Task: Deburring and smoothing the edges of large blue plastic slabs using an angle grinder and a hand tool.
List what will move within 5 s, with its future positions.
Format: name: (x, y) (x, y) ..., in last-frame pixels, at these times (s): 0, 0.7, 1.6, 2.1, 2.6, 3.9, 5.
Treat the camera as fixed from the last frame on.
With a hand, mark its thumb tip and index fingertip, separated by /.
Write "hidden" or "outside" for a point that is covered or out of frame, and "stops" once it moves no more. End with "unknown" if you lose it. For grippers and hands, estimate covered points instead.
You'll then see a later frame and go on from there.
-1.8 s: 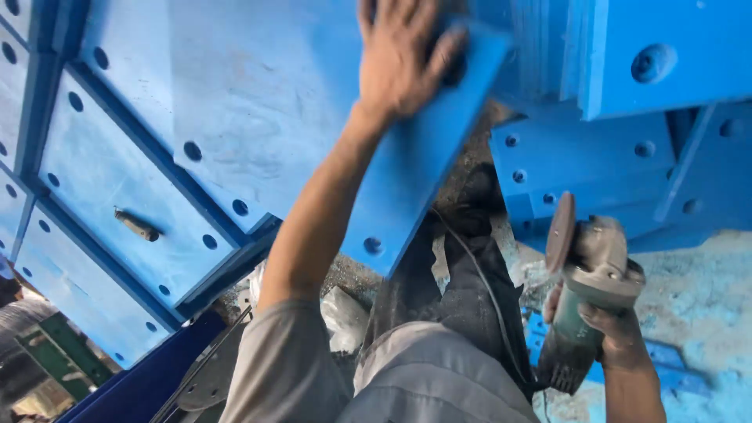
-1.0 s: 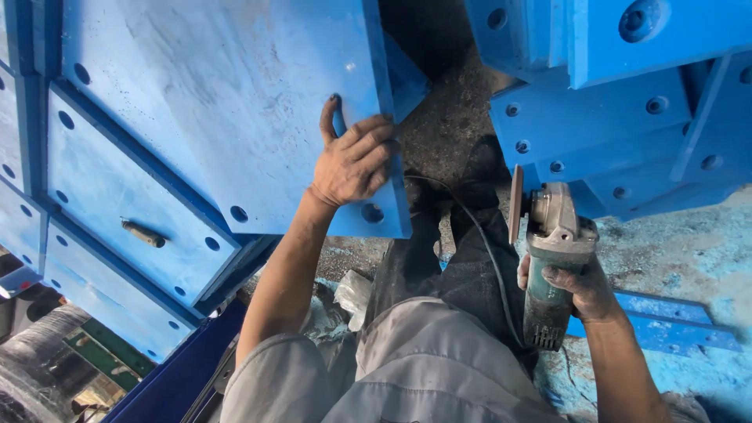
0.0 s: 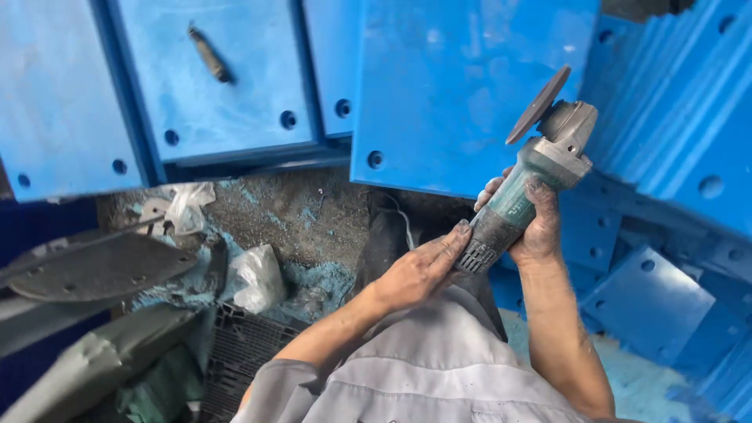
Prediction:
angle grinder: (531, 179) (231, 127) (227, 162) stops
blue plastic slab with corner holes: (470, 76) (470, 76) (531, 99) (533, 108) (514, 115) (533, 159) outside
left hand: (458, 274)/(461, 228) (288, 171)/(253, 163) (355, 219)/(335, 219) (433, 248)/(425, 227) (424, 266)/(413, 230) (369, 226)/(382, 214) outside
right hand: (533, 187)/(510, 173) (530, 214)/(528, 204) (640, 177)/(664, 163) (686, 154)/(670, 148) (643, 156)/(622, 161) (688, 70)/(704, 74) outside

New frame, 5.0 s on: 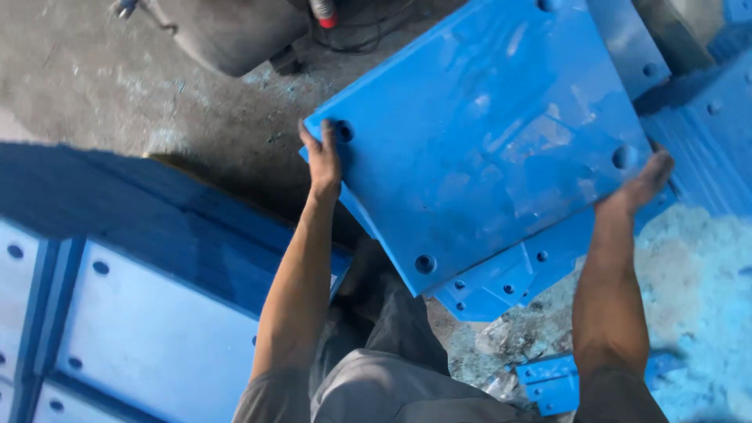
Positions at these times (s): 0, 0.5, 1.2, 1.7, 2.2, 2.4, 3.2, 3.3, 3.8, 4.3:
blue plastic slab with corner holes: (488, 139) (357, 209) stops
blue plastic slab with corner holes: (82, 409) (82, 409) (82, 409) (82, 409) (82, 409) (82, 409) (82, 409) (82, 409) outside (132, 413)
left hand: (327, 118)/(301, 116) (258, 358)/(250, 348) outside outside outside outside outside outside outside outside/(265, 410)
right hand: (669, 157)/(666, 146) (431, 106)/(423, 90) outside outside outside outside outside outside outside outside

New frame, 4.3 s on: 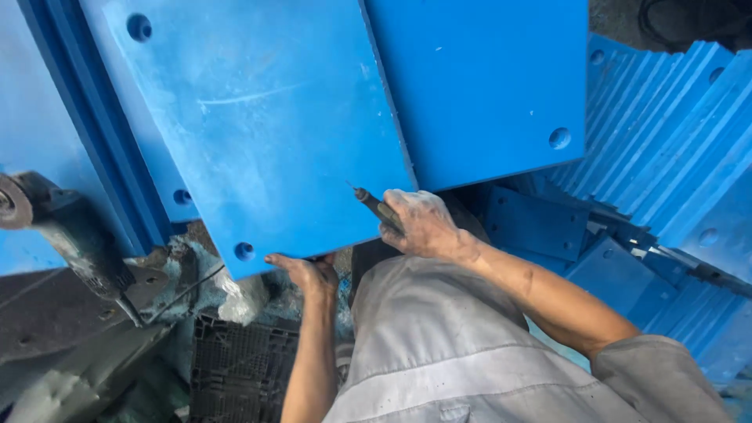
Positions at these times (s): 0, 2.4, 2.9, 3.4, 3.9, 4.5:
hand deburring tool: (377, 208) hidden outside outside (523, 45) (536, 129)
blue plastic slab with corner holes: (268, 118) (379, 101) stops
left hand: (274, 262)/(298, 238) outside outside (355, 2)/outside (344, 34)/(308, 24) (351, 86)/(322, 76)
right hand: (383, 234)/(393, 217) outside outside (488, 37)/(485, 20) (502, 101)/(500, 80) (531, 158)/(526, 149)

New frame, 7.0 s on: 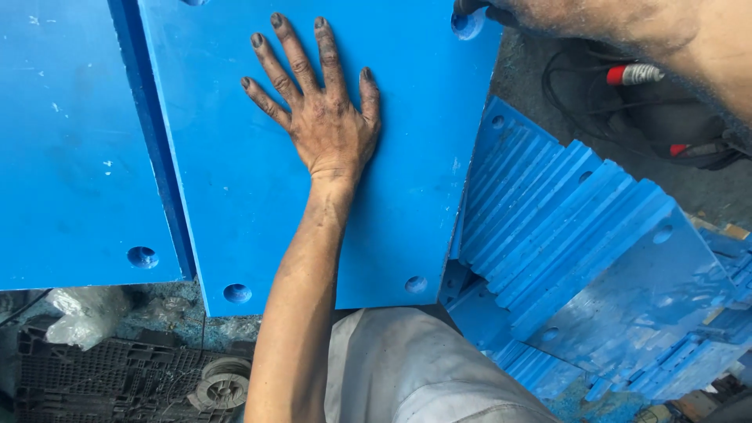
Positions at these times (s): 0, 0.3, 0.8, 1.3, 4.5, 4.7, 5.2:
hand deburring tool: hidden hidden (421, 30) (238, 48) outside outside outside
left hand: (364, 71)/(315, 19) (368, 72)/(322, 21) (370, 73)/(325, 23) (391, 106)/(344, 57) unknown

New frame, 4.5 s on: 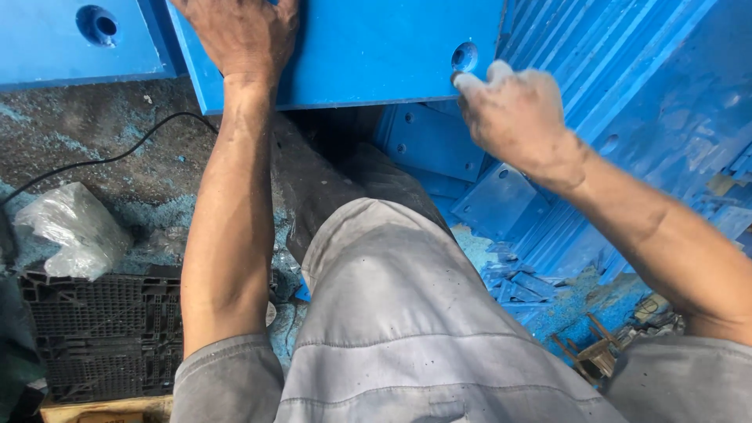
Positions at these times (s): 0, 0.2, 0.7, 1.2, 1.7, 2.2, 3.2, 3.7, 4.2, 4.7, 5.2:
angle grinder: hidden hidden hidden hidden hidden hidden outside (149, 99) (508, 124) (481, 120) (465, 130)
hand deburring tool: (461, 85) (495, 57) (398, 102) (315, 69) (331, 44) (353, 10) outside stops
blue plastic slab with corner holes: (347, 41) (347, 41) (347, 41) (402, 37) (396, 53) (381, 38) outside outside outside outside outside
right hand: (469, 97)/(466, 74) (483, 74)/(484, 74) (399, 112)/(399, 80) (342, 68)/(338, 62) (350, 112)/(342, 102) (330, 41)/(333, 23) (425, 123)/(429, 108) (312, 172)/(303, 137) (491, 139)/(485, 108) (470, 135)/(457, 121) (459, 144)/(446, 126)

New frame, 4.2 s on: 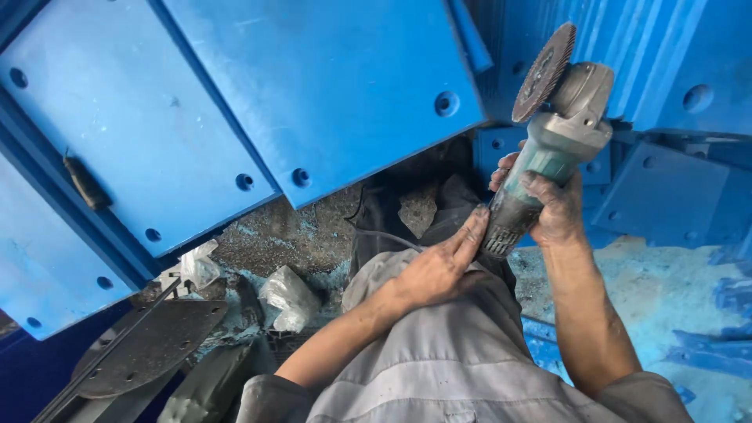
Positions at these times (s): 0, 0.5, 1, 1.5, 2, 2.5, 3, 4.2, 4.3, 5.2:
angle grinder: (548, 155) (539, 149) (529, 162) (544, 166) (535, 180) (509, 198) (519, 191) (487, 138) (488, 152) (472, 103)
blue plastic slab with corner holes: (329, 71) (329, 71) (322, 11) (374, 20) (374, 20) (276, 9) (287, 52) outside outside outside
left hand: (489, 274)/(478, 205) (467, 172)/(454, 133) (414, 127)/(394, 121) (507, 274)/(502, 225) (461, 248)/(462, 210) outside outside outside outside outside
right hand: (523, 180)/(520, 145) (523, 171)/(513, 157) (519, 181)/(509, 164) (528, 186)/(520, 174) (523, 209)/(519, 187) (506, 227)/(501, 205) (513, 212)/(504, 190) (487, 171)/(475, 150) (491, 172)/(478, 149) (472, 123)/(462, 104)

